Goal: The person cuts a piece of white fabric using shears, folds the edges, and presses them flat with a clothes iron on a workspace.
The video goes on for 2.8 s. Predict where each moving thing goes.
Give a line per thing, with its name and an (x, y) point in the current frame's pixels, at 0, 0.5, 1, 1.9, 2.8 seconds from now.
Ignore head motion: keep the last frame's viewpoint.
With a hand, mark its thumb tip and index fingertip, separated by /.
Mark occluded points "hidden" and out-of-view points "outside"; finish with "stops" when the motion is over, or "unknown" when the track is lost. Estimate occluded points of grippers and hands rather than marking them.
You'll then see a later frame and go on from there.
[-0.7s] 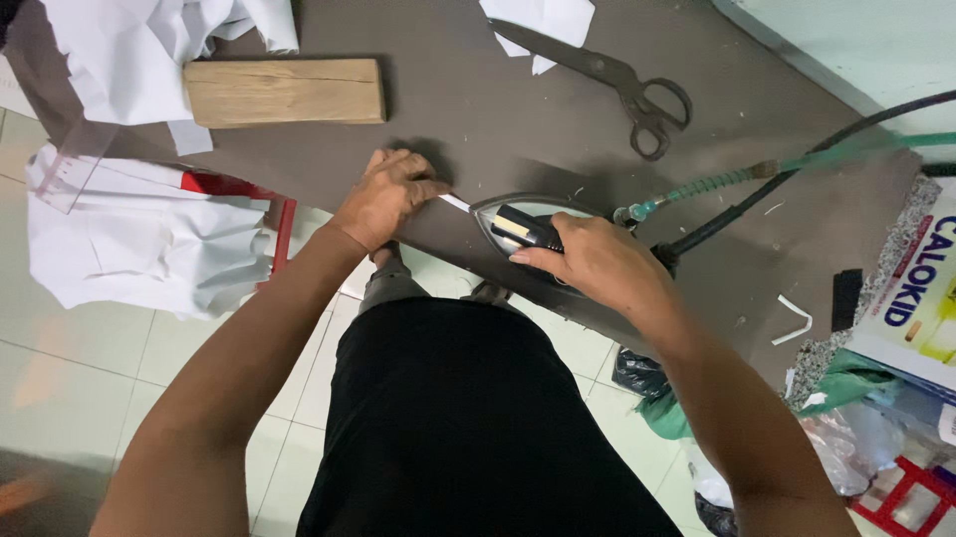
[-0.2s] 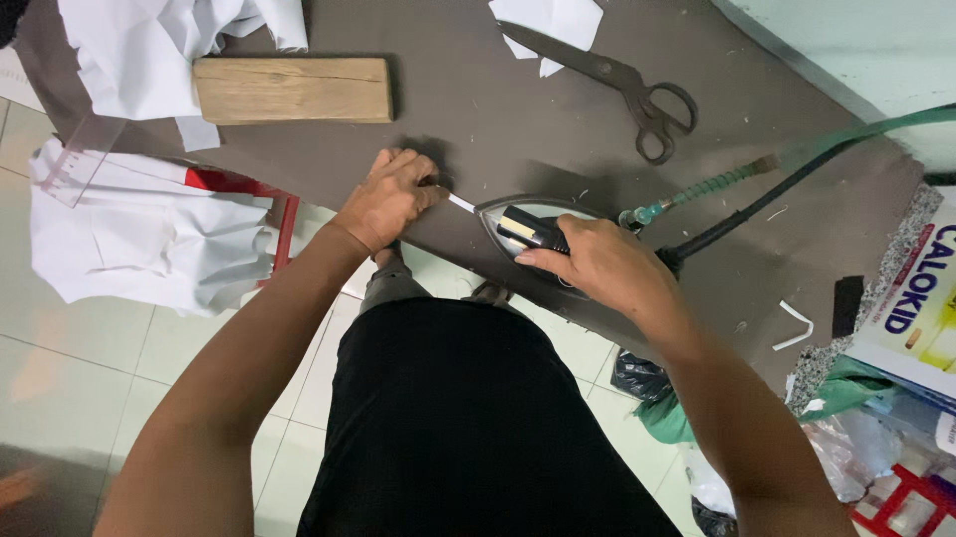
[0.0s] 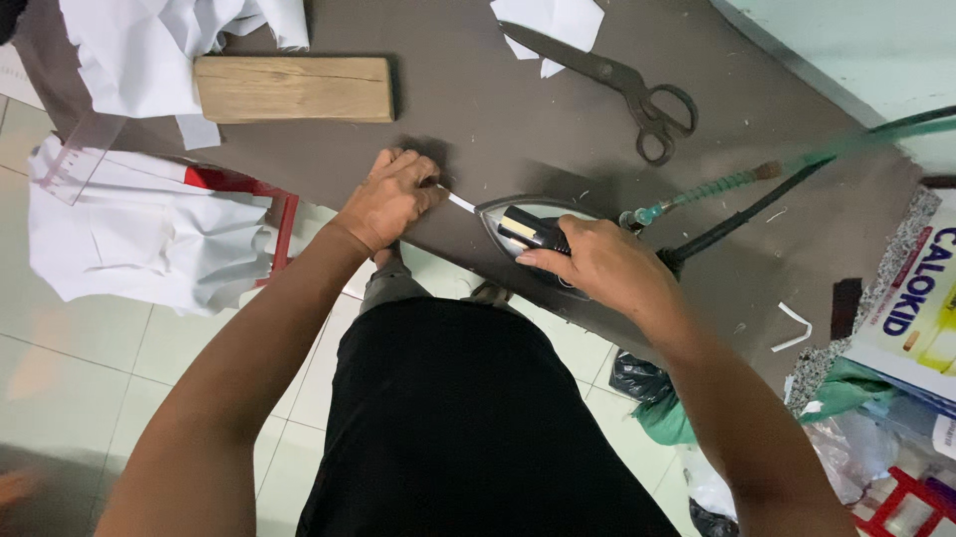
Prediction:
steam iron with black handle: (553, 240) (556, 241) (523, 227) (520, 224) (503, 215)
narrow white fabric strip: (462, 203) (463, 204) (441, 192) (441, 192) (426, 181)
left hand: (439, 198)/(427, 205) (438, 195)/(423, 204) (432, 186)/(432, 192) (432, 186)/(424, 194) (420, 186)/(409, 193)
right hand: (529, 260)/(568, 249) (535, 259)/(572, 244) (499, 242)/(542, 227) (495, 239)/(537, 226) (478, 230)/(523, 217)

